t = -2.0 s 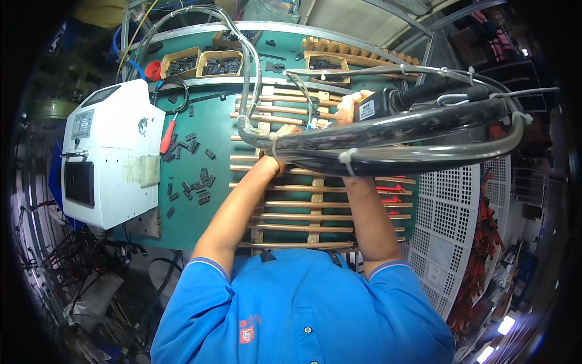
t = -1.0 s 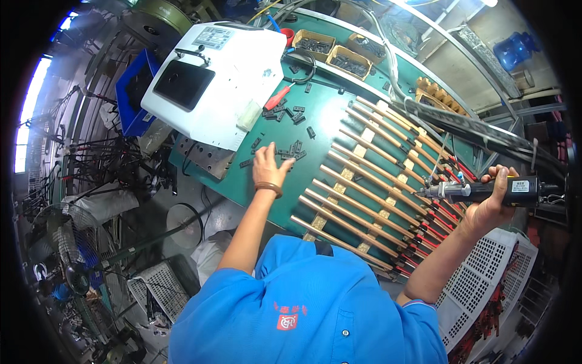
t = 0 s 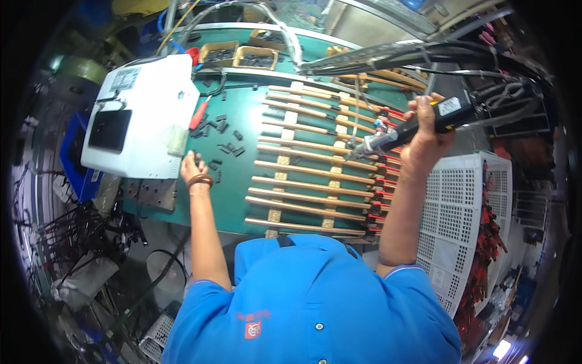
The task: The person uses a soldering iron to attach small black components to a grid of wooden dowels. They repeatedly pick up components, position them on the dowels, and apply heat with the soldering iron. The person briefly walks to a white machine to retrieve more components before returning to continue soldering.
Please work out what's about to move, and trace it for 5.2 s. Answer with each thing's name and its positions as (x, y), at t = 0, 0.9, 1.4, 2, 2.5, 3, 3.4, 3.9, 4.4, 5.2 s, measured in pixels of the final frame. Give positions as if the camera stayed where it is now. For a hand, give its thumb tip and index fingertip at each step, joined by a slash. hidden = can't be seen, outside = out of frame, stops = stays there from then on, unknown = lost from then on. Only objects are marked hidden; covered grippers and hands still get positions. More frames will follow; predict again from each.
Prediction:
black electric screwdriver with hoses: (440, 113) (444, 107) (422, 106) (413, 115) (404, 122) (395, 125) (392, 123) (399, 118) (396, 117) (387, 119)
small black plastic clip: (197, 159) (314, 144) (323, 139) (321, 148) (329, 146) (329, 146) (329, 147) hidden hidden (325, 145)
left hand: (189, 150)/(193, 154) (306, 146)/(312, 136) (317, 140)/(322, 132) (322, 151)/(325, 146) (322, 154)/(325, 147) (324, 153)/(326, 147) (321, 154)/(325, 148) (325, 151)/(318, 150) (322, 149)/(321, 138) (322, 152)/(320, 147)
right hand: (423, 98)/(432, 95) (425, 91)/(435, 86) (413, 92)/(425, 88) (406, 98)/(417, 99) (390, 108)/(405, 102) (390, 111)/(397, 104) (379, 112)/(398, 105) (361, 128)/(372, 115) (344, 136)/(369, 115) (371, 107)/(381, 110)

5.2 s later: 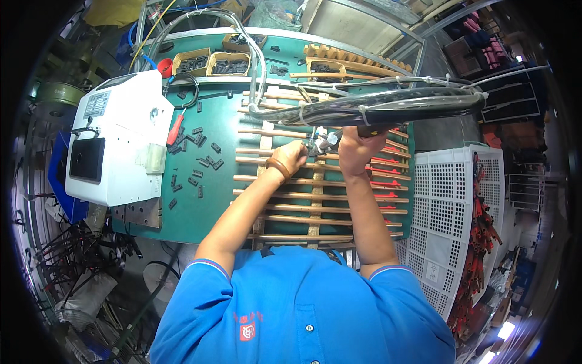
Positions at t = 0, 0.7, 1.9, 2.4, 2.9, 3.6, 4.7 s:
black electric screwdriver with hoses: (368, 126) (394, 103) (419, 139) (419, 137) (419, 143) (422, 148) (415, 147)
small black plastic clip: hidden hidden (313, 182) (310, 177) (254, 184) stops
left hand: (305, 157)/(303, 152) (305, 154)/(302, 147) (304, 184)/(303, 178) (304, 184)/(308, 168) (190, 187)/(190, 190) (175, 172)/(174, 173) (217, 162)/(217, 161)
right hand: (350, 114)/(361, 116) (376, 94)/(388, 87) (395, 125)/(409, 114) (394, 124)/(408, 114) (399, 127)/(409, 118) (402, 131)/(413, 122) (391, 136)/(402, 125)

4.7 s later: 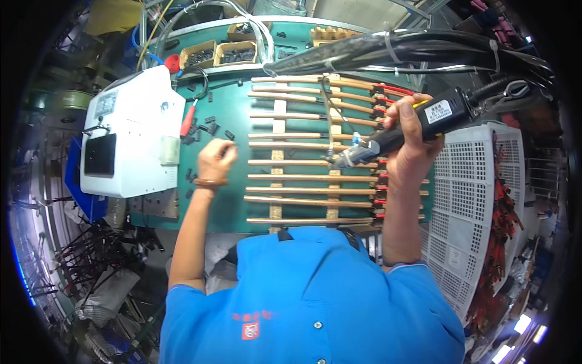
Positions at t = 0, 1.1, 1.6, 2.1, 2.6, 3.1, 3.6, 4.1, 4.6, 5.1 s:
black electric screwdriver with hoses: (429, 118) (424, 125) (435, 125) (431, 110) (414, 111) (410, 112) (397, 120) (385, 121) (373, 108) (470, 87)
small black plastic clip: hidden (320, 166) (311, 168) (323, 146) (326, 142) (325, 142) (325, 142) (323, 143) (322, 144) (326, 149)
left hand: (232, 149)/(231, 148) (321, 177)/(320, 172) (313, 172)/(316, 161) (323, 153)/(321, 146) (327, 152)/(321, 148) (327, 151)/(323, 146) (326, 152)/(324, 145) (324, 151)/(321, 145) (323, 150)/(319, 148) (299, 156)/(303, 144)
right hand: (403, 107)/(414, 96) (393, 113)/(403, 104) (409, 108)/(421, 100) (403, 96)/(418, 86) (389, 97)/(405, 89) (385, 97)/(401, 90) (378, 108)/(395, 102) (365, 112)/(379, 104) (348, 98)/(365, 90) (443, 69)/(456, 61)

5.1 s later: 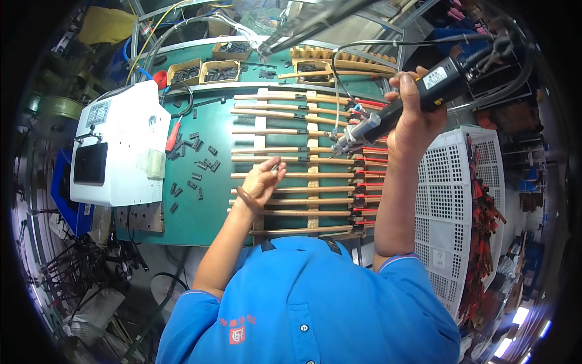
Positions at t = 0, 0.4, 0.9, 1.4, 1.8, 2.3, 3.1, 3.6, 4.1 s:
black electric screwdriver with hoses: (430, 89) (422, 112) (413, 125) (401, 128) (395, 132) (383, 134) (369, 146) (352, 157) (346, 151)
small black plastic clip: (276, 167) (295, 179) (300, 180) (300, 176) (305, 173) (303, 172) stops
left hand: (278, 169)/(281, 158) (293, 176)/(297, 171) (299, 184)/(296, 179) (299, 179)/(302, 172) (302, 181)/(304, 176) (302, 179)/(303, 174) (301, 179)/(300, 175) stops
right hand: (403, 75)/(417, 67) (395, 102)/(405, 93) (387, 117)/(401, 104) (375, 120)/(388, 109) (369, 123)/(383, 113) (358, 125)/(368, 117) (341, 138)/(354, 130) (334, 150)/(343, 146) (327, 146)/(336, 145)

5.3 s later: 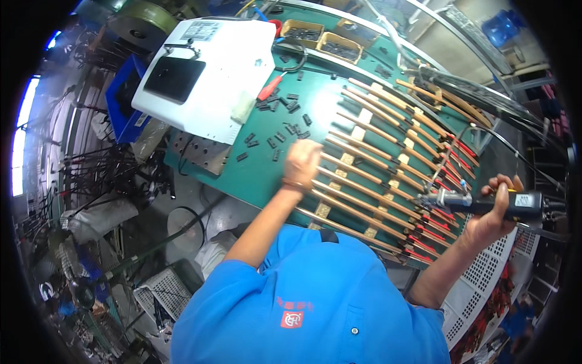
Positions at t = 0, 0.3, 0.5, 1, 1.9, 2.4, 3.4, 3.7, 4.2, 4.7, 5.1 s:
black electric screwdriver with hoses: (514, 206) (512, 203) (510, 204) (506, 216) (500, 215) (489, 220) (484, 230) (485, 233) (481, 223) (471, 213) (463, 212)
small black plastic clip: hidden hidden (273, 145) (355, 186) (382, 200) (381, 203) (373, 192) (380, 187) (382, 195) stops
left hand: (321, 154)/(320, 148) (282, 152)/(274, 138) (273, 150)/(270, 142) (342, 178)/(356, 176) (375, 196)/(377, 186) (371, 198)/(373, 191) (371, 194)/(369, 189) (374, 194)/(377, 187) (375, 198)/(377, 192) stops
right hand: (504, 184)/(515, 175) (502, 182)/(513, 175) (498, 182)/(511, 175) (493, 197)/(505, 188) (484, 201)/(498, 190) (473, 207)/(487, 200) (468, 213)/(482, 206) (468, 215)/(484, 209) (467, 202)/(483, 198) (456, 192)/(472, 192) (449, 192)/(465, 190)

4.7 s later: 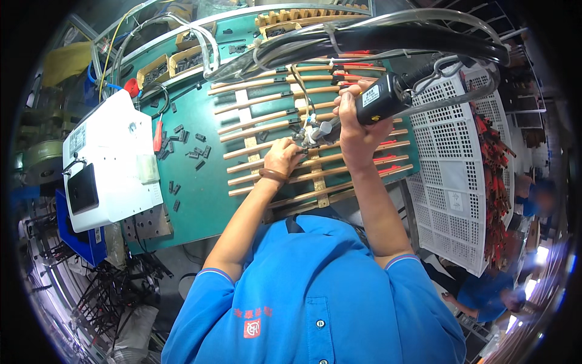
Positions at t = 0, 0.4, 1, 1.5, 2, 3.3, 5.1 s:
black electric screwdriver with hoses: (376, 102) (369, 107) (354, 124) (353, 113) (427, 105) (406, 125) (362, 131)
small black plastic clip: hidden hidden hidden hidden (195, 164) (294, 175) (300, 163)
left hand: (302, 156)/(299, 150) (303, 157)/(297, 152) (301, 156)/(296, 149) (300, 155)/(296, 147) (202, 164)/(196, 158) (292, 163)/(291, 172) (301, 167)/(297, 164)
right hand: (344, 96)/(360, 83) (338, 101)/(353, 87) (325, 114)/(331, 109) (324, 107)/(335, 99) (398, 95)/(409, 77) (373, 122)/(386, 108) (330, 126)/(344, 113)

